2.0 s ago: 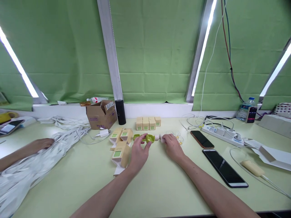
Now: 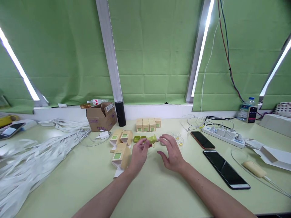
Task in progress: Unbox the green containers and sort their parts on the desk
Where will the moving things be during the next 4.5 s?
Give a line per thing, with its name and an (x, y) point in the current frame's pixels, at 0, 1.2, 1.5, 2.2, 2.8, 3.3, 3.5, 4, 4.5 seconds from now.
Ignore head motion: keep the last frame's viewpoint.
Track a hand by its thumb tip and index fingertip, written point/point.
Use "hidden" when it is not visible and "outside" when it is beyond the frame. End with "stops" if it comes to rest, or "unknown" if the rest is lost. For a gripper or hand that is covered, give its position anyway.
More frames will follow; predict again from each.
green plastic container: (152, 139) (159, 145) (159, 145) (158, 147) (159, 145) (155, 146) (154, 146) (156, 148) (156, 149)
left hand: (150, 140)/(151, 141) (154, 148)/(154, 143) (154, 148)/(155, 144) (153, 147)/(154, 149) (155, 148)/(153, 138) (155, 151)/(153, 141) (154, 152)/(153, 141) (154, 153)/(156, 145) (154, 153)/(158, 146)
right hand: (161, 151)/(159, 140) (160, 150)/(159, 139) (159, 151)/(158, 139) (158, 153)/(157, 141) (161, 151)/(158, 140) (164, 148)/(159, 139) (163, 148)/(159, 142) (161, 148)/(156, 146) (162, 148)/(157, 148)

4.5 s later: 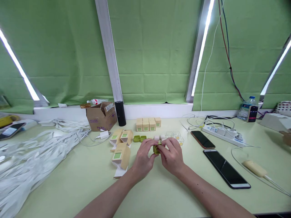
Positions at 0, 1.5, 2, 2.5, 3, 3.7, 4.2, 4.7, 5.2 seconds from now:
green plastic container: (156, 149) (157, 147) (156, 145) (143, 136) (141, 137) (140, 137) (143, 140) (145, 145) (143, 144)
small yellow ring pin: hidden (157, 147) (156, 146) hidden hidden (151, 143) stops
left hand: (154, 153)/(158, 146) (155, 151)/(157, 142) (153, 150)/(154, 141) (145, 138)/(142, 135) (137, 134)/(139, 142) (137, 135)/(138, 140) (146, 140)/(144, 144) (139, 149)/(143, 155) (137, 149)/(141, 152)
right hand: (162, 147)/(157, 148) (163, 148)/(159, 152) (162, 149)/(159, 152) (162, 143)/(159, 146) (156, 142)/(154, 145) (157, 145)/(155, 147) (158, 159)/(156, 161) stops

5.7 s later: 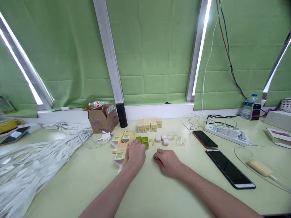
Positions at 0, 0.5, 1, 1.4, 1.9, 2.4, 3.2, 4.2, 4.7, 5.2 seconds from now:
small beige carton with green label: (159, 123) (159, 123) (159, 123) (159, 123) (159, 123) (159, 123) (162, 119) (160, 152) (160, 152) (161, 148)
left hand: (139, 150)/(143, 152) (140, 149)/(143, 151) (148, 154)/(148, 156) (150, 156)/(150, 158) (151, 156)/(152, 158) (151, 156)/(151, 157) (151, 154)/(151, 156) (148, 159)/(153, 143) (158, 159)/(158, 144) (158, 153)/(159, 145)
right hand: (158, 160)/(157, 161) (155, 159)/(153, 154) (154, 158)/(153, 154) (161, 153)/(158, 155) (169, 127)/(165, 123) (162, 125)/(160, 116) (163, 121)/(165, 116) (170, 152)/(166, 142) (172, 151)/(167, 141) (167, 151)/(166, 142)

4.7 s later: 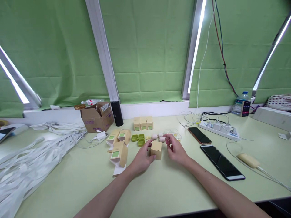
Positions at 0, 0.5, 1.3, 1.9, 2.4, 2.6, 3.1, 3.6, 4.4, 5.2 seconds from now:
left hand: (155, 156)/(154, 141) (154, 150)/(155, 143) (152, 151)/(156, 149) (152, 153)/(156, 153) (151, 154)/(156, 153) (152, 154)/(156, 153) (155, 155)/(156, 149) (156, 154)/(155, 144) (157, 156)/(155, 139) (157, 155)/(155, 139)
right hand: (168, 148)/(163, 138) (163, 148)/(162, 139) (163, 152)/(160, 140) (161, 154)/(159, 140) (162, 153)/(159, 138) (162, 154)/(158, 139) (165, 148)/(163, 138) (171, 137)/(172, 132) (167, 147)/(161, 143) (164, 150)/(160, 147)

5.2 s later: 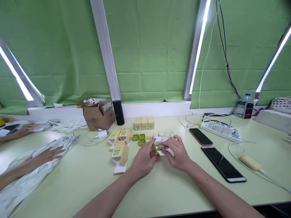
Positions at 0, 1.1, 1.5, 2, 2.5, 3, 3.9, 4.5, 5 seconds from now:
small beige carton with green label: (156, 149) (153, 144) (148, 134) (146, 134) (148, 136) (150, 135) (154, 135) stops
green container with clear cover and ring: (159, 147) (161, 143) (170, 141) (162, 152) stops
left hand: (157, 155)/(156, 139) (150, 147)/(156, 135) (144, 141)/(144, 129) (142, 136)/(140, 130) (144, 138)/(146, 135) (143, 136)/(145, 132) (152, 144)/(150, 135) (152, 143)/(149, 136) (152, 148)/(150, 137)
right hand: (165, 150)/(161, 147) (167, 139)/(167, 143) (173, 134)/(173, 138) (163, 145)/(163, 148) (163, 144)/(161, 143) (153, 138)/(152, 140) (157, 137)/(158, 138) (155, 141)/(155, 138) (157, 139)/(156, 140)

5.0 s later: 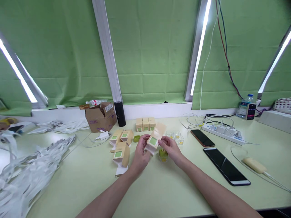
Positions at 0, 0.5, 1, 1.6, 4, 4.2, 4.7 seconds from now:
small beige carton with green label: (156, 137) (157, 137) (157, 137) (157, 138) (98, 153) (104, 159) (108, 156)
left hand: (154, 149)/(152, 138) (153, 146)/(152, 136) (151, 144)/(153, 137) (155, 145)/(151, 136) (91, 154)/(83, 165) (98, 157)/(90, 169) (103, 158)/(98, 167)
right hand: (159, 140)/(157, 141) (161, 138)/(160, 142) (161, 138)/(158, 142) (161, 137)/(158, 143) (164, 136)/(163, 137) stops

